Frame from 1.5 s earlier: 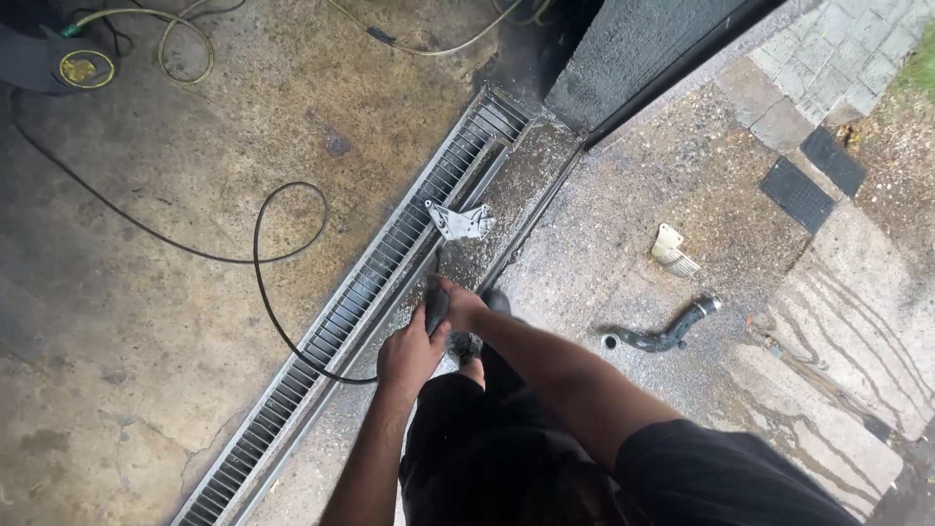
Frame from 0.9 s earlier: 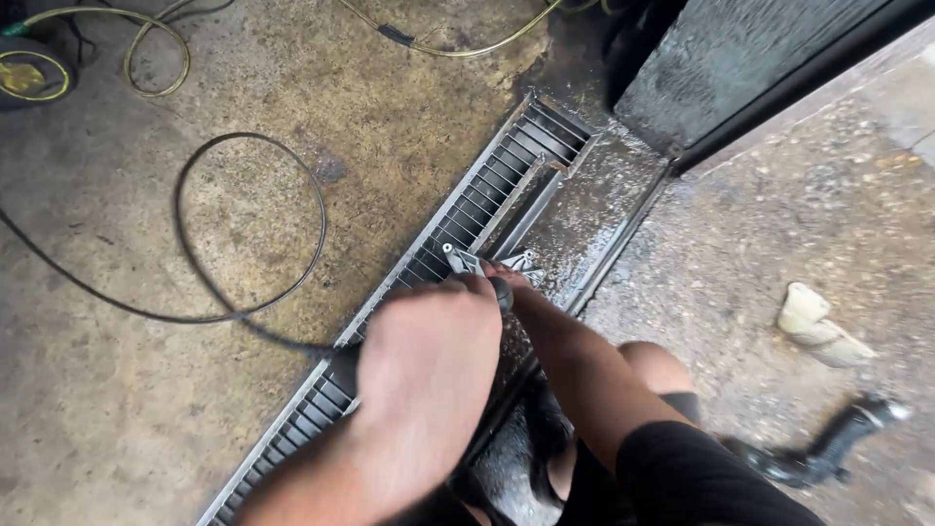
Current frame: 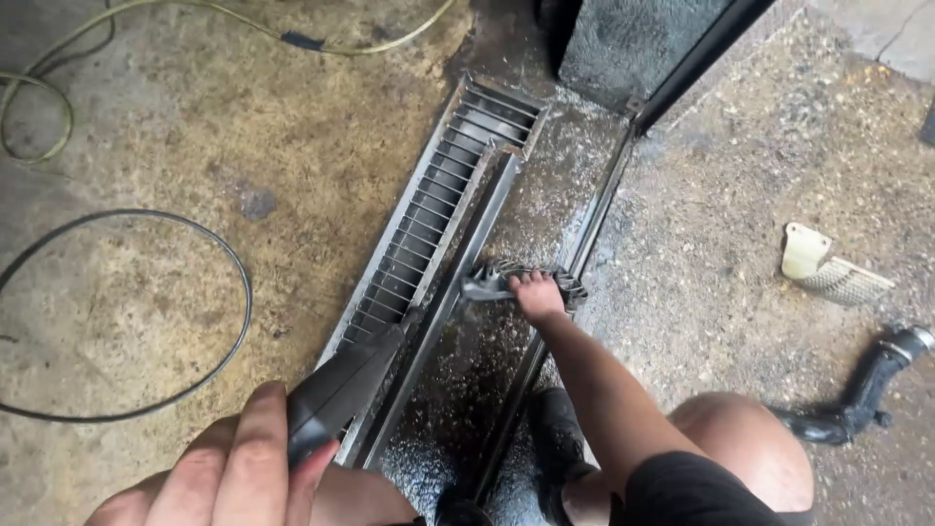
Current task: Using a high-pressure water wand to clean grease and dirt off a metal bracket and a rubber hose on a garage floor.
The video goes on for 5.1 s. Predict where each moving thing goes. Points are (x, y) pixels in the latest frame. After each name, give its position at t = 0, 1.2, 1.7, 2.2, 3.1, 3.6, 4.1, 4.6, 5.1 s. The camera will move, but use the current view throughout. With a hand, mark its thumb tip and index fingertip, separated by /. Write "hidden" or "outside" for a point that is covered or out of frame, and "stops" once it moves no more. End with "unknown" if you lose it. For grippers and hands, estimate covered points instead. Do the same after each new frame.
black pressure washer wand: (339, 392) outside outside outside outside outside outside outside outside
ribbed silver metal bracket: (523, 283) (526, 320) stops
right hand: (525, 303)/(516, 287) outside outside outside outside outside outside outside/(537, 518) outside/(531, 516)

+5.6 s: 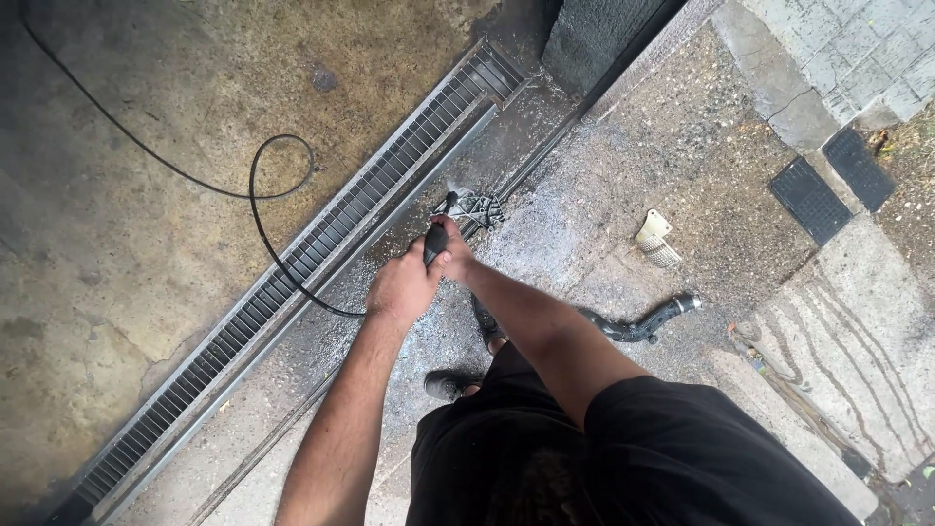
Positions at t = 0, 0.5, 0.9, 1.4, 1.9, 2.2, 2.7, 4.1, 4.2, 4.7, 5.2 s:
black pressure washer wand: (435, 241) (445, 240) (432, 249) (392, 285) (326, 307) (309, 305) (226, 224) (246, 24) (246, 17) (243, 18) (286, 52)
left hand: (450, 261)/(431, 251) (456, 261)/(438, 251) (439, 273)/(423, 259) (365, 334)/(365, 305) (289, 354)/(290, 325) (270, 336)/(274, 309) (152, 213)/(172, 208) outside outside outside (226, 3)/(261, 13)
right hand: (420, 265)/(426, 229) (422, 267)/(428, 227) (422, 264)/(434, 229) (392, 283)/(411, 261) (338, 297)/(350, 271) (332, 290)/(341, 265) (271, 232)/(285, 209) (264, 66)/(309, 74) (264, 56)/(310, 67) (251, 57)/(300, 61) (270, 82)/(318, 89)

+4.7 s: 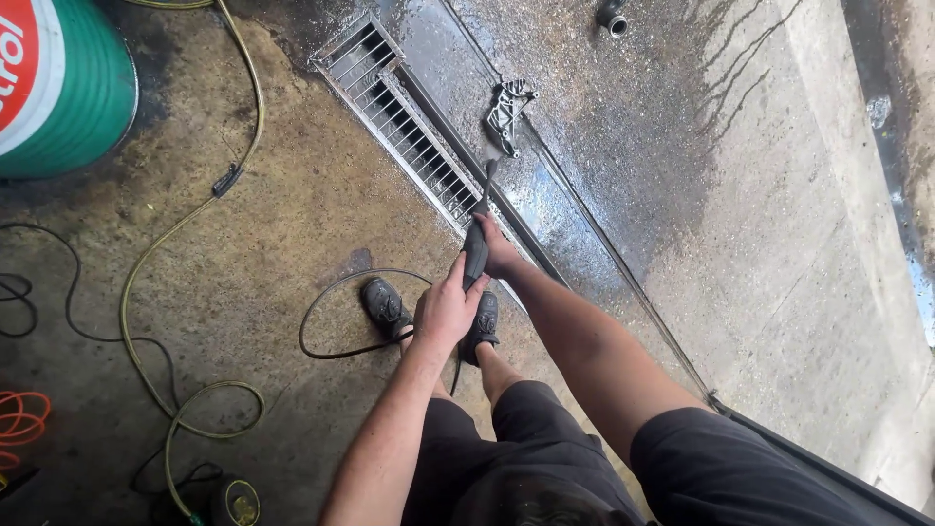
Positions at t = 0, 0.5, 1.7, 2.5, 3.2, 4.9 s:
black pressure washer wand: (476, 245) (490, 214) (570, 179) (595, 114) (628, 12) hidden
left hand: (486, 280)/(465, 255) (500, 244)/(480, 223) (600, 221)/(570, 195) (653, 124)/(612, 111) (652, 20)/(619, 1) unknown
right hand: (473, 259)/(475, 211) (485, 248)/(492, 201) (541, 217)/(555, 174) (560, 155)/(566, 121) (520, 113)/(529, 104) (510, 130)/(521, 129)

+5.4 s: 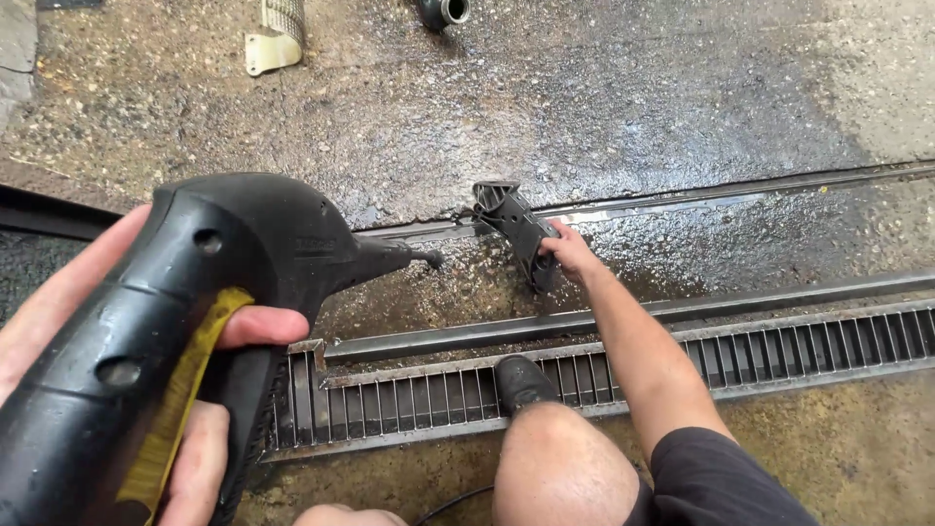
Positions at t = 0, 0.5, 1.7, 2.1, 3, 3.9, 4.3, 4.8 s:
ribbed silver metal bracket: (517, 231) (503, 265) (296, 289) (301, 258) (280, 236) stops
right hand: (543, 263)/(542, 230) (520, 254)/(509, 248) (261, 265)/(256, 270) (288, 241)/(303, 247) (256, 249)/(270, 215) (288, 339)/(321, 307) outside outside

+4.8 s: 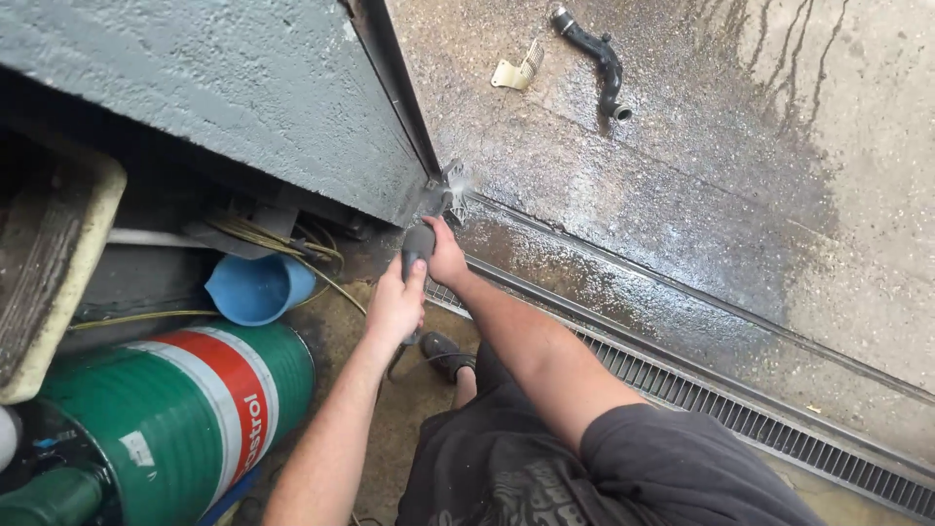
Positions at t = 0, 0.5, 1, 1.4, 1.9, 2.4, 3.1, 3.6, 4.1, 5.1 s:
black pressure washer wand: (418, 245) (420, 210) (432, 209) (436, 212) (437, 209) (442, 211) (477, 256) (533, 291) (600, 243) (592, 160)
left hand: (420, 263)/(418, 262) (426, 209)/(428, 217) (440, 201)/(437, 207) (445, 206)/(436, 209) (449, 205)/(437, 207) (453, 210)/(439, 210) (493, 266)/(473, 262) (572, 325)/(541, 311) (630, 267)/(598, 260) (642, 152)/(609, 169)
right hand: (419, 252)/(423, 218) (421, 227)/(423, 200) (431, 231)/(432, 202) (436, 232)/(435, 203) (438, 231)/(436, 201) (439, 229)/(438, 202) (475, 267)/(466, 238) (512, 302)/(504, 265) (626, 270)/(611, 239) (615, 183)/(580, 163)

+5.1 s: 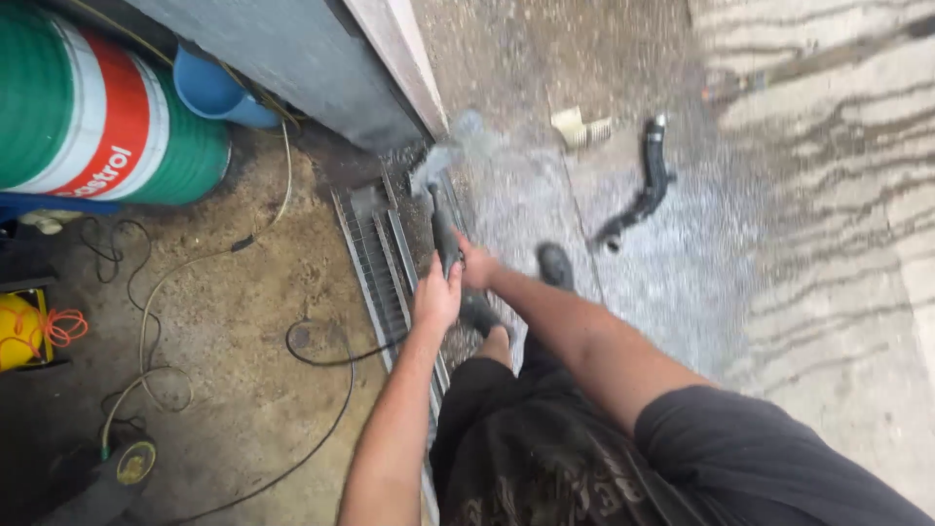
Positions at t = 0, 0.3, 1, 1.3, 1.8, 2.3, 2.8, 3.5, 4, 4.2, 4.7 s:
black pressure washer wand: (444, 237) (480, 213) (510, 207) (527, 196) (536, 184) (535, 176) (544, 114) (550, 33) (555, 27) (547, 20) (528, 47)
left hand: (460, 267)/(442, 255) (507, 245)/(483, 235) (547, 229)/(515, 222) (560, 219)/(529, 210) (573, 204)/(540, 196) (580, 187)/(543, 180) (600, 77)/(560, 63) outside outside outside outside
right hand: (452, 272)/(453, 232) (491, 255)/(485, 217) (518, 242)/(507, 208) (526, 226)/(516, 194) (537, 210)/(524, 179) (532, 198)/(519, 166) (500, 155)/(495, 124) (516, 92)/(508, 76) (518, 92)/(509, 74) (514, 85)/(505, 70) (492, 113)/(483, 93)

